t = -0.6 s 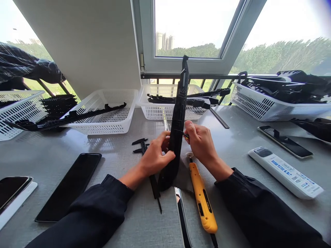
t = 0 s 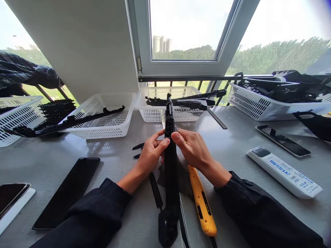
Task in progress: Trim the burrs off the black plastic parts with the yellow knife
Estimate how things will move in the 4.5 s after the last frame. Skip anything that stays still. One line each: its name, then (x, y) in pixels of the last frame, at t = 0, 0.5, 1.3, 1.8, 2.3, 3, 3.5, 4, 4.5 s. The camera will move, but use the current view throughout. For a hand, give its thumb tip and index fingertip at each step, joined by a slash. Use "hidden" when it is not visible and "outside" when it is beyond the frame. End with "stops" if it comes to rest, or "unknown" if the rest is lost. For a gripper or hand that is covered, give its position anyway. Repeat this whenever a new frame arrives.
long black plastic part: (171, 157) (181, 164) (176, 155) (177, 153) (177, 158) (176, 166) (168, 169) (165, 164) (160, 164)
yellow utility knife: hidden hidden hidden hidden hidden hidden hidden (183, 145) (176, 148)
left hand: (171, 139)/(170, 132) (171, 140)/(170, 139) (163, 136)/(163, 135) (163, 136)/(163, 136) (164, 135)/(165, 136) (172, 140)/(169, 154) (170, 146)/(165, 157) (165, 140)/(169, 151) (161, 137)/(166, 145)
right hand: (172, 132)/(182, 146) (167, 134)/(178, 153) (166, 136)/(181, 156) (168, 133)/(181, 154) (167, 133)/(180, 154) (171, 130)/(185, 149) (173, 131)/(188, 145) (169, 137)/(183, 151) (165, 143)/(172, 151)

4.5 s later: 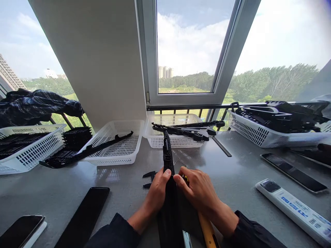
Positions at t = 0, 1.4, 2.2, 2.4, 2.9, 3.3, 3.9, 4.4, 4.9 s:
long black plastic part: (170, 196) (154, 189) (158, 197) (159, 198) (158, 198) (160, 194) (166, 199) (166, 198) (172, 193)
yellow utility knife: (185, 178) (178, 175) (185, 170) (185, 171) (186, 169) (182, 173) (183, 169) (182, 168) (178, 171)
left hand: (170, 168)/(175, 176) (152, 163)/(155, 173) (162, 170)/(162, 181) (160, 169)/(159, 181) (160, 170)/(158, 180) (159, 167)/(160, 177) (167, 169)/(168, 181) (167, 169)/(169, 180) (159, 164)/(160, 173)
right hand: (174, 174)/(181, 181) (173, 177)/(182, 177) (182, 167)/(190, 178) (181, 168)/(190, 179) (182, 167)/(191, 178) (179, 170)/(188, 181) (180, 168)/(189, 180) (180, 168)/(189, 180) (177, 170)/(186, 182)

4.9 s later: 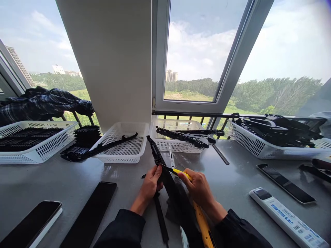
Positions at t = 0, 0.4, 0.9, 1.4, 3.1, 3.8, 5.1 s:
long black plastic part: (173, 192) (173, 191) (173, 191) (173, 191) (163, 191) (164, 198) (169, 205)
yellow utility knife: (179, 173) (180, 171) (179, 172) (179, 170) (180, 168) (187, 175) (196, 166)
left hand: (163, 165)/(163, 173) (163, 165)/(162, 173) (164, 165)/(162, 173) (163, 164)/(162, 173) (161, 168)/(160, 174) (168, 178)/(163, 185) (173, 186)/(165, 191)
right hand: (179, 172)/(186, 183) (179, 171)/(186, 183) (178, 172)/(184, 184) (179, 170)/(184, 182) (185, 173)/(176, 171) (180, 172)/(192, 183) (190, 163)/(198, 173)

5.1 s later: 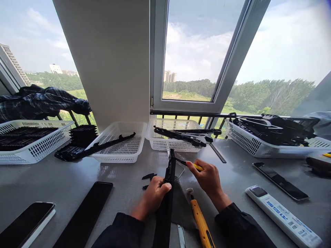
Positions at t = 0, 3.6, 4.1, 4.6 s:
left hand: (170, 185)/(162, 190) (171, 183)/(170, 164) stops

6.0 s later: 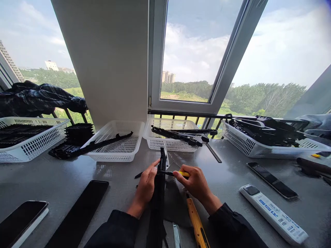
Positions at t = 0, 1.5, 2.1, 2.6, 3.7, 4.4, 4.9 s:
long black plastic part: (158, 200) (157, 200) (156, 196) (162, 195) (173, 181) (167, 164) (166, 164)
yellow utility knife: (180, 174) (176, 175) (177, 179) (178, 174) (190, 159) (177, 170) (177, 172)
left hand: (155, 165)/(161, 159) (153, 163)/(159, 158) (152, 161)/(155, 158) (155, 161)/(159, 162) (153, 162)/(149, 162) (156, 161)/(153, 164) (153, 163)/(152, 164)
right hand: (173, 171)/(183, 180) (170, 173)/(177, 181) (169, 176)/(178, 183) (170, 172)/(179, 181) (190, 158)/(190, 167) (177, 171)/(175, 171) (176, 173)/(174, 173)

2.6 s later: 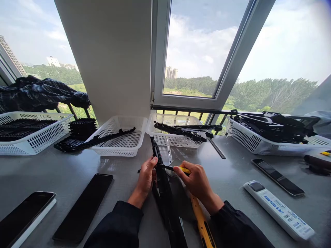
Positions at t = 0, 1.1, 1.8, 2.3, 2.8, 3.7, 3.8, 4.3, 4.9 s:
long black plastic part: (165, 189) (176, 176) (170, 159) (169, 159) (171, 160) (171, 162) stops
yellow utility knife: (181, 169) (194, 154) (181, 165) (180, 167) (181, 164) (181, 169) (181, 168) (182, 165) (183, 166)
left hand: (158, 156)/(162, 157) (156, 157)/(152, 157) (159, 156)/(156, 159) stops
right hand: (174, 167)/(182, 176) (193, 154)/(193, 162) (180, 166)/(178, 166) (179, 168)/(177, 169) (179, 166)/(177, 166) (181, 169)/(176, 169) (181, 169)/(177, 169) stops

